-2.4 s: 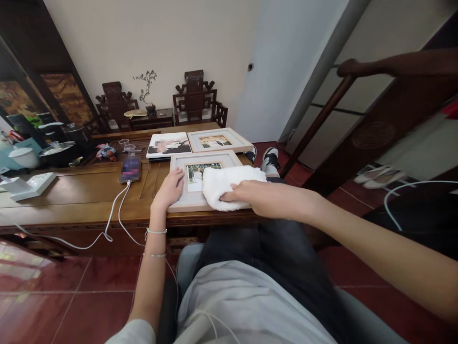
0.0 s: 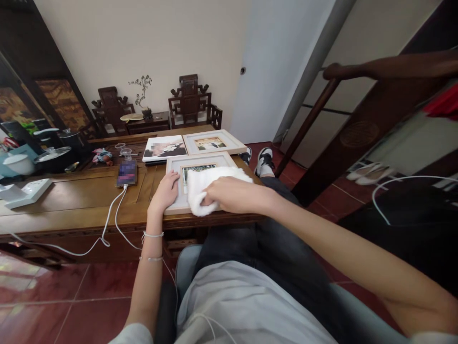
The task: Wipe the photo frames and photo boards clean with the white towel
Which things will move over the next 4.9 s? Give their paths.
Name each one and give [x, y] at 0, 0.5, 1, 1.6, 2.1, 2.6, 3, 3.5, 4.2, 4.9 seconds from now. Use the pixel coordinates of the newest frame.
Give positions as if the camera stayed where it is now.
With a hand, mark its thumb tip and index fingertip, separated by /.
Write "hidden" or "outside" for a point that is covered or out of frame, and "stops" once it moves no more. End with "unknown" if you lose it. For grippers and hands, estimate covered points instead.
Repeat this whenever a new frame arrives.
white towel: [213, 186] [254, 182] [232, 151] [221, 150] [221, 150] [221, 151] [187, 153] [188, 158] [198, 185] [209, 192]
left hand: [176, 182]/[184, 177] [176, 183]/[183, 177] [176, 182]/[183, 177] [171, 186]/[182, 177] [171, 186]/[181, 176] [171, 187]/[182, 175] [171, 186]/[184, 174] [178, 177]/[179, 165] [173, 169]/[177, 164] [175, 178]/[184, 168]
right hand: [216, 202]/[210, 212] [262, 195]/[247, 205] [231, 160]/[219, 160] [215, 159]/[212, 162] unknown

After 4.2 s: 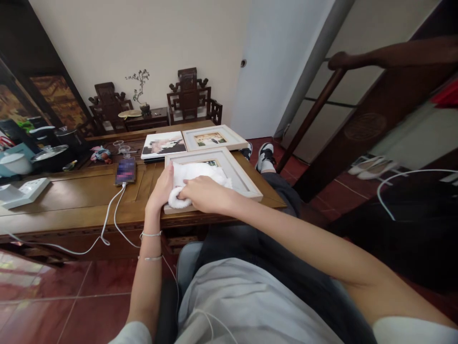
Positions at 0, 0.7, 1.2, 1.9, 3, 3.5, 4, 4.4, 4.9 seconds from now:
white towel: [198, 183] [209, 190] [205, 187] [243, 180] [229, 148] [230, 161] [227, 170] [217, 157] [218, 181]
left hand: [172, 166]/[176, 161] [174, 175]/[183, 165] [177, 172]/[186, 166] [173, 167]/[182, 162] [175, 167]/[181, 167] [176, 167]/[181, 170] [177, 167]/[181, 165] stops
right hand: [192, 197]/[185, 204] [208, 209]/[200, 217] [208, 205]/[195, 213] [251, 197]/[229, 201] [227, 160]/[214, 157] [235, 175]/[215, 173] [234, 182]/[212, 184] [221, 173]/[200, 168] [230, 195]/[202, 201]

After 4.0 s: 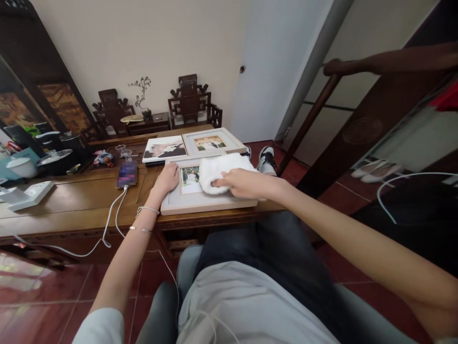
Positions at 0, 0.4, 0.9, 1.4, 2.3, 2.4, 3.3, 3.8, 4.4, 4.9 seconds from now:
white towel: [225, 173] [216, 161] [216, 183] [210, 154] [200, 161] [199, 169] [204, 185] [220, 171] [235, 158] [203, 153]
right hand: [232, 185]/[211, 187] [220, 176]/[199, 171] [228, 197]/[201, 203] [215, 167]/[196, 164] [202, 179]/[181, 177] [202, 184]/[181, 188] [211, 196]/[190, 206] unknown

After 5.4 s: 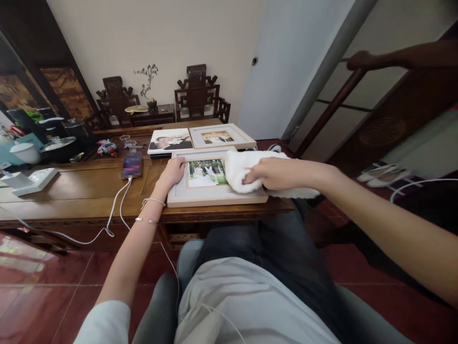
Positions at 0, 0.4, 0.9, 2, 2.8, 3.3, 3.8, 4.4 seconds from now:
white towel: [255, 170] [245, 157] [258, 179] [224, 162] [219, 169] [214, 178] [208, 158] [229, 183]
left hand: [184, 165]/[189, 169] [185, 166]/[189, 170] [185, 166]/[189, 171] [186, 165]/[190, 167] [186, 164]/[190, 165] [184, 164]/[189, 166] [186, 158]/[189, 155] [186, 160]/[189, 164]
right hand: [261, 182]/[244, 191] [251, 168]/[229, 169] [270, 198]/[238, 198] [227, 177]/[203, 170] [226, 184]/[197, 181] [221, 193]/[193, 197] [210, 176]/[187, 178] [231, 198]/[205, 205]

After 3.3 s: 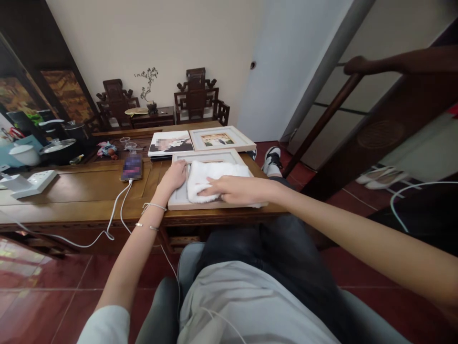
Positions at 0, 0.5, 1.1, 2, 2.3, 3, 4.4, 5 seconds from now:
white towel: [215, 181] [209, 160] [231, 185] [224, 185] [232, 171] [243, 152] [255, 178] [239, 174]
left hand: [185, 166]/[190, 168] [187, 160]/[190, 157] [186, 162]/[190, 166] [184, 166]/[190, 165] [186, 167]/[191, 165] [188, 168]/[193, 168] [186, 169]/[192, 171] [187, 169]/[192, 172]
right hand: [223, 195]/[194, 199] [212, 178]/[188, 180] [233, 201]/[207, 207] [219, 201]/[204, 212] unknown

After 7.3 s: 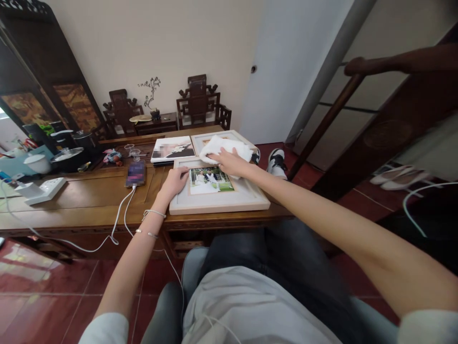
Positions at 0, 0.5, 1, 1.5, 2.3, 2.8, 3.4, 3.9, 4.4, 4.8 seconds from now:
white towel: [225, 151] [230, 185] [207, 160] [241, 175] [238, 183] [227, 160] [224, 154] [231, 194] [232, 150] [224, 189]
left hand: [187, 173]/[193, 175] [187, 172]/[192, 170] [184, 159]/[182, 150] [190, 172]/[193, 175] stops
right hand: [222, 165]/[206, 157] [242, 196]/[216, 204] [198, 176]/[182, 178] [248, 189]/[223, 190] [248, 192]/[220, 186] [230, 179]/[211, 176] [229, 172]/[205, 163] [252, 204]/[218, 211] [230, 163]/[212, 156] [235, 203]/[207, 209]

